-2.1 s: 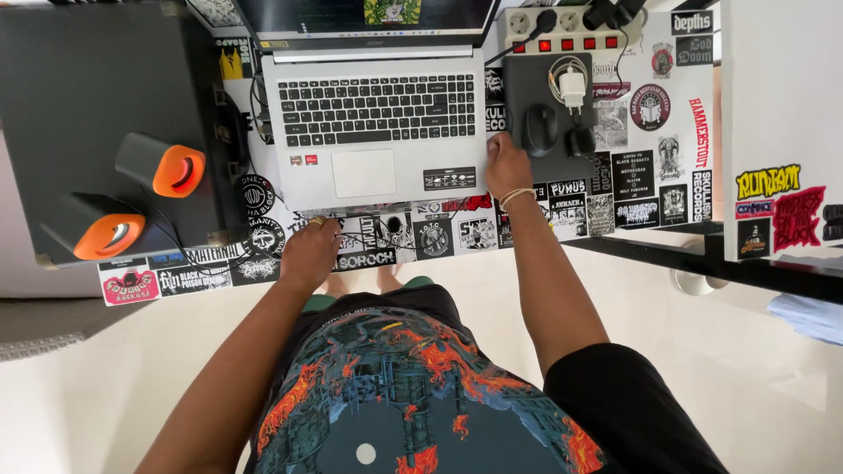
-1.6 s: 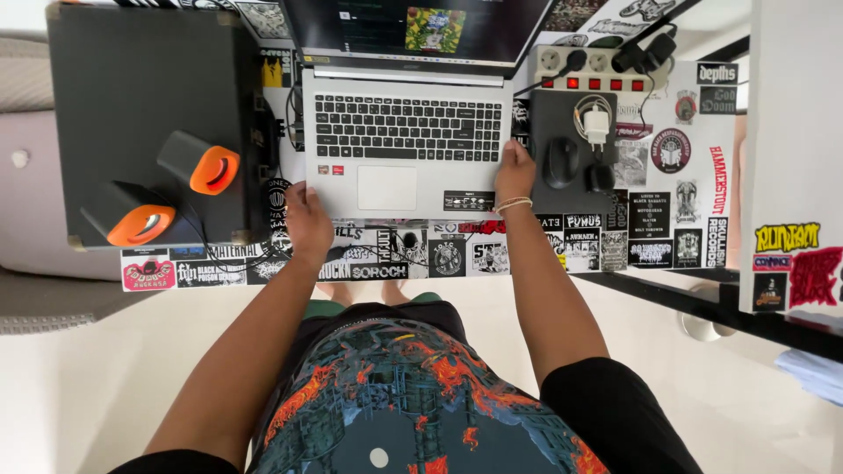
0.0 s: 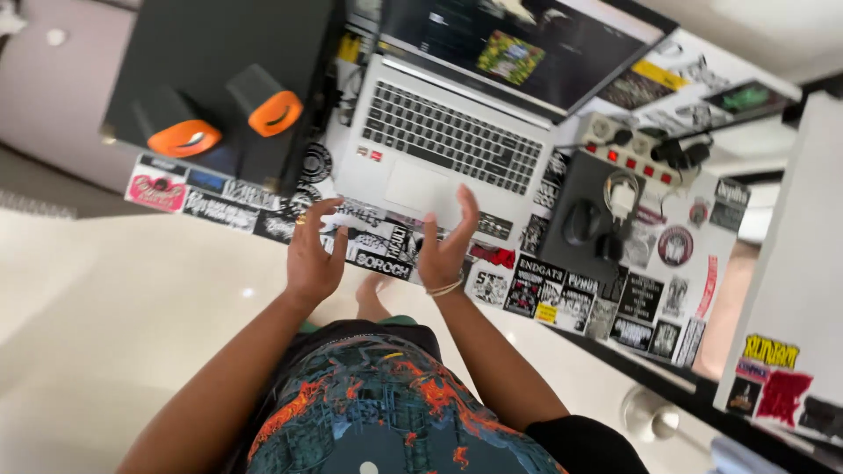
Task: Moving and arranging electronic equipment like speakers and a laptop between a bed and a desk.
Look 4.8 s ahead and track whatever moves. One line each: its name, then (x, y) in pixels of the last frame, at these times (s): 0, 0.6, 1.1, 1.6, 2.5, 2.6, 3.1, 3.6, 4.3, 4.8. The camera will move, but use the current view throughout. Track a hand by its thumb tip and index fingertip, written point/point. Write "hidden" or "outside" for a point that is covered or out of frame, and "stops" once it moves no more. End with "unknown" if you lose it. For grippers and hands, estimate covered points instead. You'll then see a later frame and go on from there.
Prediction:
smartphone: hidden hidden outside outside outside outside outside outside (178, 384) (344, 268)
left hand: (344, 229)/(335, 198) outside outside outside outside outside outside outside outside outside/(116, 466)
right hand: (432, 213)/(462, 192) (128, 431)/(105, 401) outside outside outside outside outside outside (206, 402)/(203, 369) (360, 295)/(368, 254)

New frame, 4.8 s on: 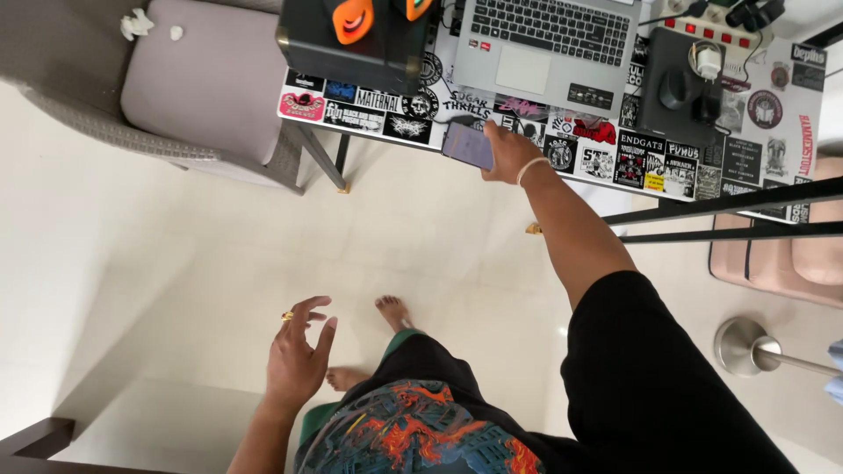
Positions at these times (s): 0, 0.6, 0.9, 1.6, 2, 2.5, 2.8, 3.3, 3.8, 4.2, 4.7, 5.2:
smartphone: (469, 146) (463, 126) (462, 125) hidden hidden hidden hidden hidden hidden hidden hidden hidden
left hand: (333, 320)/(324, 299) (349, 294)/(338, 275) (356, 288)/(346, 267) (197, 466)/(171, 459) outside outside outside outside outside outside outside outside
right hand: (485, 174)/(489, 131) (480, 152)/(485, 111) (479, 151)/(482, 111) (233, 421)/(199, 403) outside outside outside outside outside outside outside outside

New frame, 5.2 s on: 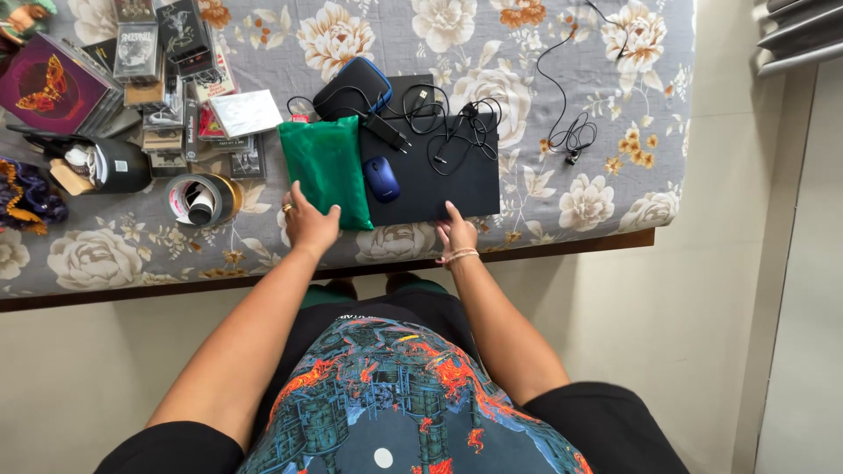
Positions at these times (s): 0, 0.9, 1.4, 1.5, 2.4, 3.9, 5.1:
black ASUS laptop: (432, 171) (496, 218) (417, 213) (371, 221) outside outside outside
green zip pouch: (324, 171) (339, 173) (285, 247) (256, 275) outside outside outside
left hand: (336, 208)/(293, 181) (317, 206)/(322, 205) (272, 274)/(277, 260) (249, 303)/(257, 287) outside outside outside
right hand: (448, 206)/(444, 213) (521, 243)/(530, 233) (477, 236)/(478, 213) (443, 235)/(442, 207) outside outside outside

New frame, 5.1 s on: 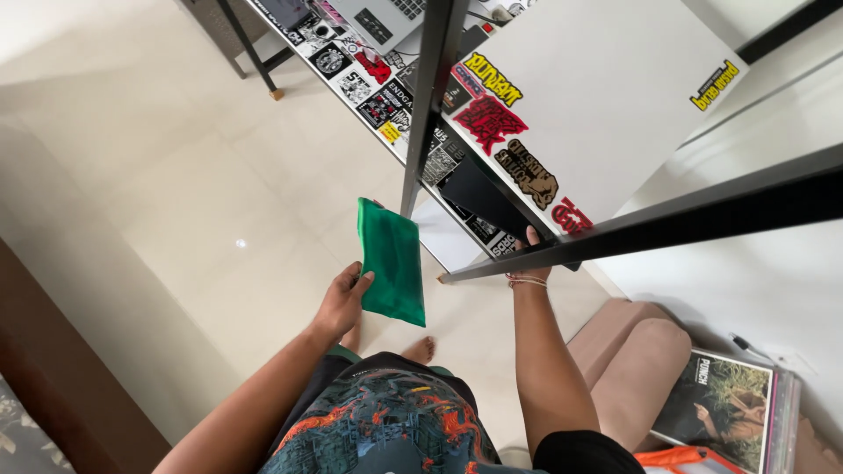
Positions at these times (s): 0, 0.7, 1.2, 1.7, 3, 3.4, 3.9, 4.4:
black ASUS laptop: (490, 200) (493, 203) (481, 200) (471, 193) (474, 196) (474, 197) (466, 207) (457, 201)
green zip pouch: (391, 262) (392, 257) (400, 256) (400, 253) (370, 255) (339, 226) (378, 186) (388, 190)
left hand: (371, 274)/(373, 282) (374, 268)/(371, 277) (381, 266)/(379, 278) (380, 265)/(378, 277) (352, 267)/(354, 278) (330, 207)/(315, 214) (393, 154)/(399, 153) (413, 164)/(423, 158)
right hand: (530, 226)/(537, 221) (579, 242)/(585, 235) (541, 250)/(546, 242) (506, 235)/(522, 218) (505, 249)/(513, 258) (514, 249)/(519, 257) (531, 243)/(533, 247) (519, 267)/(523, 272)

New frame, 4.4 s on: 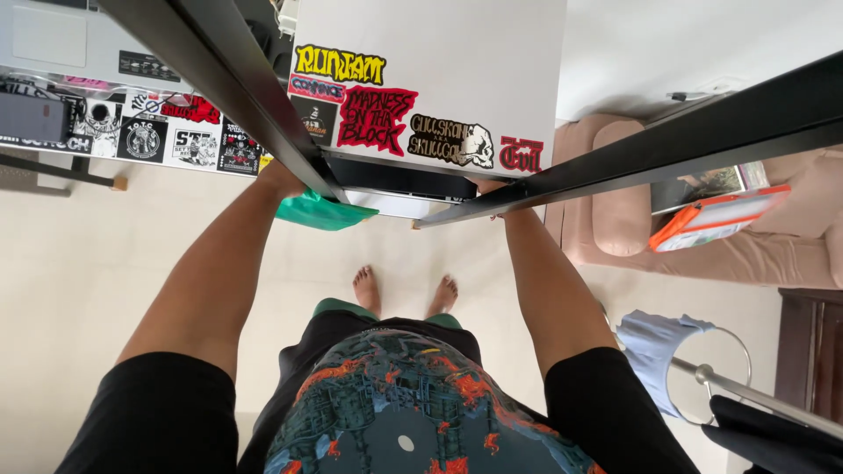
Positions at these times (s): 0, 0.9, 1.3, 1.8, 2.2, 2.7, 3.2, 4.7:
black ASUS laptop: (395, 179) (395, 177) (398, 178) (410, 186) (495, 145) stops
green zip pouch: (323, 212) (310, 204) (315, 208) (325, 219) (363, 294) (621, 292) (629, 206) (529, 22)
left hand: (325, 171)/(327, 156) (331, 173)/(321, 157) (314, 171)/(317, 155) (318, 193)/(316, 188) (363, 254)/(351, 270) (604, 252)/(583, 270) (609, 143)/(604, 168) (520, 77)/(487, 65)
right hand: (492, 192)/(496, 191) (469, 182)/(477, 180) (472, 183)/(485, 186) (477, 201)/(489, 206) (499, 263)/(496, 266) (600, 298)/(612, 272) (646, 222)/(640, 207) (554, 16)/(539, 5)

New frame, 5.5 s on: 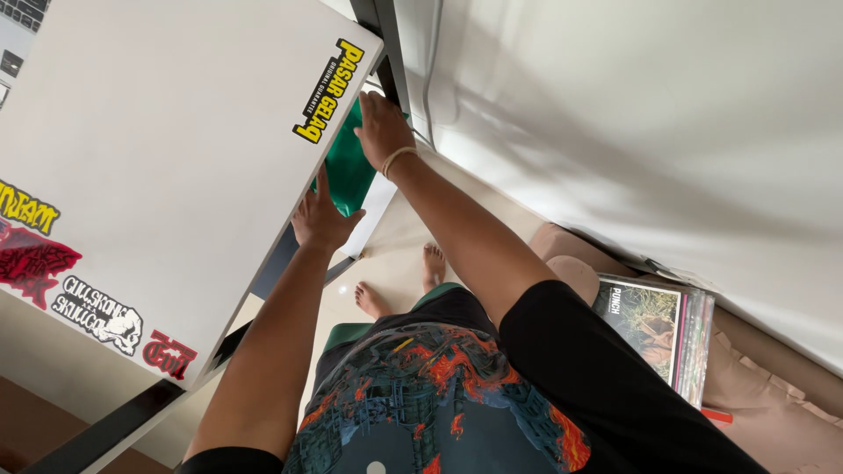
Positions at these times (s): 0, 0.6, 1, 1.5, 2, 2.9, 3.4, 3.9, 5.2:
left hand: (366, 216)/(317, 161) (359, 207)/(314, 165) (351, 280)/(332, 247) (212, 463)/(205, 450) (47, 431)/(41, 422) outside/(4, 161) (76, 129)/(75, 88) (79, 124)/(81, 87) (94, 120)/(95, 85)
right hand: (356, 131)/(362, 92) (352, 165)/(351, 119) (346, 246)/(353, 230) (244, 403)/(254, 397) (106, 359)/(115, 352) (64, 179)/(73, 167) (142, 173)/(139, 153) (140, 168)/(154, 156) (149, 170)/(174, 155)

